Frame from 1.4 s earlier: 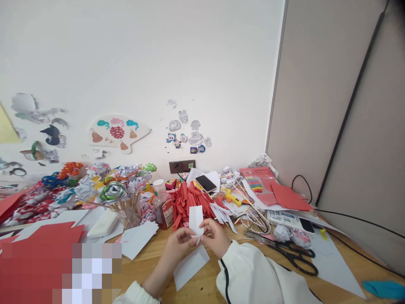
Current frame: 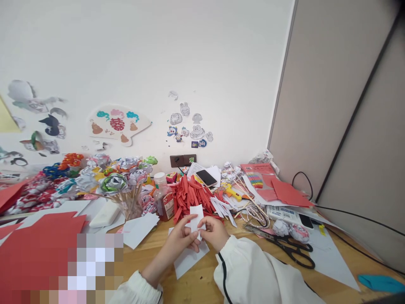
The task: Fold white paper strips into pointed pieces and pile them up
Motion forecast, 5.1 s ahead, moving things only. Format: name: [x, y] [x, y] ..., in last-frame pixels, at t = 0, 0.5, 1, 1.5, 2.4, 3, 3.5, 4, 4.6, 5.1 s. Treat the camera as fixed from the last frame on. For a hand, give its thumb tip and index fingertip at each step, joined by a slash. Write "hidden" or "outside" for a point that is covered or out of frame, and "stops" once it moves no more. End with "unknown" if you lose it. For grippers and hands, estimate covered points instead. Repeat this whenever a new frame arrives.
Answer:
white paper strip: [196, 220] [199, 219] [200, 217] [197, 234] [197, 242] [197, 245] [200, 243] [201, 245] [202, 244] [195, 215]
left hand: [199, 232]/[197, 218] [198, 230]/[195, 214] [198, 227]/[192, 213] [196, 225]/[197, 226] [194, 224]/[195, 229] [195, 225]/[197, 229] [196, 225]/[197, 229] [195, 228]/[197, 235] [197, 234]/[198, 242] [193, 225]/[190, 225]
right hand: [200, 232]/[199, 228] [200, 230]/[200, 224] [200, 230]/[200, 215] [202, 229]/[199, 218] [201, 229]/[194, 221] [202, 232]/[193, 226] [198, 227]/[198, 227] [200, 228]/[198, 230] [200, 232]/[194, 225] [200, 231]/[193, 231]

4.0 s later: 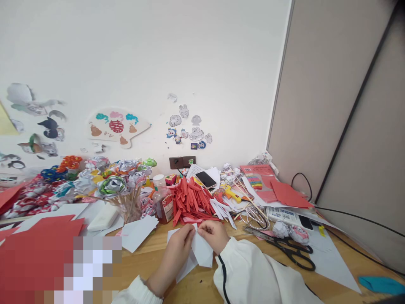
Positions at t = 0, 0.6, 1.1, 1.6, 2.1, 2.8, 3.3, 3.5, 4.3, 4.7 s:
white paper strip: [201, 247] [202, 247] [194, 217] [195, 216] [197, 217] [197, 219] [201, 228] [200, 226] [199, 228] [200, 232]
left hand: [195, 231]/[197, 237] [196, 236]/[198, 244] [192, 227]/[189, 227] [193, 227]/[191, 233] [198, 230]/[197, 236] [201, 231]/[197, 240] [196, 233]/[193, 246] [195, 226]/[193, 235] [192, 224]/[192, 223] [195, 227]/[194, 228]
right hand: [200, 230]/[198, 232] [200, 234]/[194, 228] [200, 234]/[193, 233] [200, 230]/[197, 232] [199, 228]/[200, 227] [201, 227]/[201, 221] [206, 220]/[205, 214] [209, 217]/[207, 217] [208, 221]/[205, 220] [207, 224]/[202, 222]

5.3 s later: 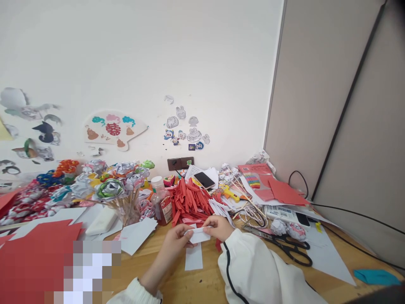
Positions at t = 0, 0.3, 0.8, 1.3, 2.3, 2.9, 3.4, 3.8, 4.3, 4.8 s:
white paper strip: [199, 236] [200, 239] [199, 240] [199, 242] [199, 235] [197, 226] [197, 230] [196, 233] [199, 238] [199, 234]
left hand: [196, 231]/[195, 233] [198, 233]/[199, 236] [196, 233]/[196, 238] [197, 238]/[196, 242] [195, 228]/[191, 231] [191, 225]/[193, 222] [191, 225]/[192, 228] [197, 232]/[196, 233] [198, 234]/[199, 235] [196, 232]/[194, 234]
right hand: [204, 230]/[203, 228] [200, 235]/[199, 234] [201, 235]/[201, 233] [207, 234]/[200, 232] [201, 230]/[198, 223] [206, 223]/[201, 219] [205, 226]/[200, 224] [203, 230]/[199, 229] [201, 235]/[199, 234] [205, 231]/[201, 232]

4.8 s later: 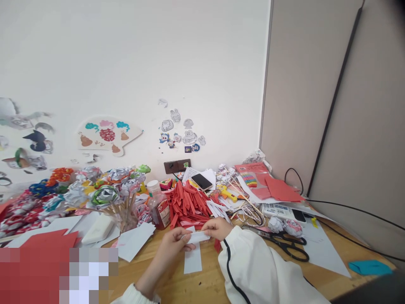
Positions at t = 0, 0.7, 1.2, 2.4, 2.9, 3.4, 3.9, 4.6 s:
left hand: [194, 234]/[193, 236] [193, 233]/[192, 231] [192, 234]/[192, 232] [196, 241]/[197, 247] [195, 239]/[193, 247] [192, 233]/[188, 243] [191, 234]/[189, 234] [187, 229]/[186, 235]
right hand: [204, 233]/[200, 234] [201, 232]/[197, 227] [200, 232]/[194, 231] [200, 236]/[199, 236] [201, 231]/[204, 234] [203, 226]/[205, 230] [204, 223]/[207, 226] [202, 232]/[200, 235]

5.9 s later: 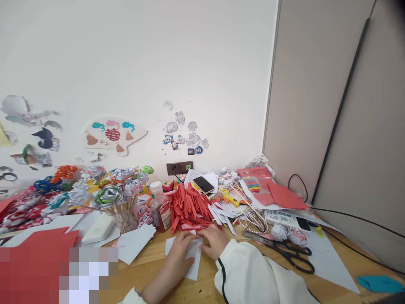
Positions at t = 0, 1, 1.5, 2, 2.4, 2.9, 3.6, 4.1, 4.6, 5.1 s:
white paper strip: [193, 258] [193, 238] [188, 245] [195, 256] [191, 259] [194, 253] [196, 248] [198, 247] [200, 234] [199, 228]
left hand: [188, 259]/[199, 239] [198, 246]/[196, 233] [188, 233]/[199, 247] [198, 241]/[206, 253] [200, 242]/[201, 248] [200, 242]/[198, 248] [200, 243]/[200, 251] [201, 247]/[199, 257] [200, 248]/[195, 251] [196, 241]/[192, 246]
right hand: [201, 248]/[197, 236] [202, 231]/[198, 228] [203, 235]/[199, 233] [201, 236]/[201, 236] [201, 239]/[200, 237] [200, 241]/[201, 239] [202, 236]/[207, 237] [205, 232]/[208, 233] [211, 221]/[215, 225] [207, 224]/[207, 226]

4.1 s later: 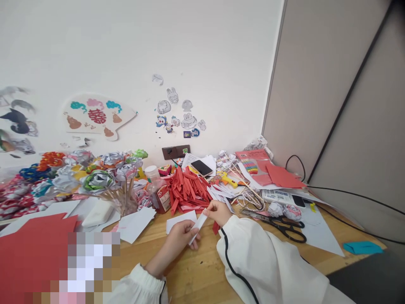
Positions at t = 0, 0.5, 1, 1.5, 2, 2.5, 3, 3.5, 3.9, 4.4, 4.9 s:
white paper strip: [197, 226] [199, 215] [197, 210] [199, 210] [200, 214] [196, 227] [194, 228] [196, 223] stops
left hand: [201, 225]/[199, 235] [199, 227]/[195, 229] [196, 221]/[191, 225] [196, 221]/[193, 226] [200, 223]/[196, 231] [197, 220]/[203, 231] unknown
right hand: [204, 212]/[207, 213] [209, 202]/[213, 205] [205, 205]/[205, 207] [210, 198]/[212, 205] unknown

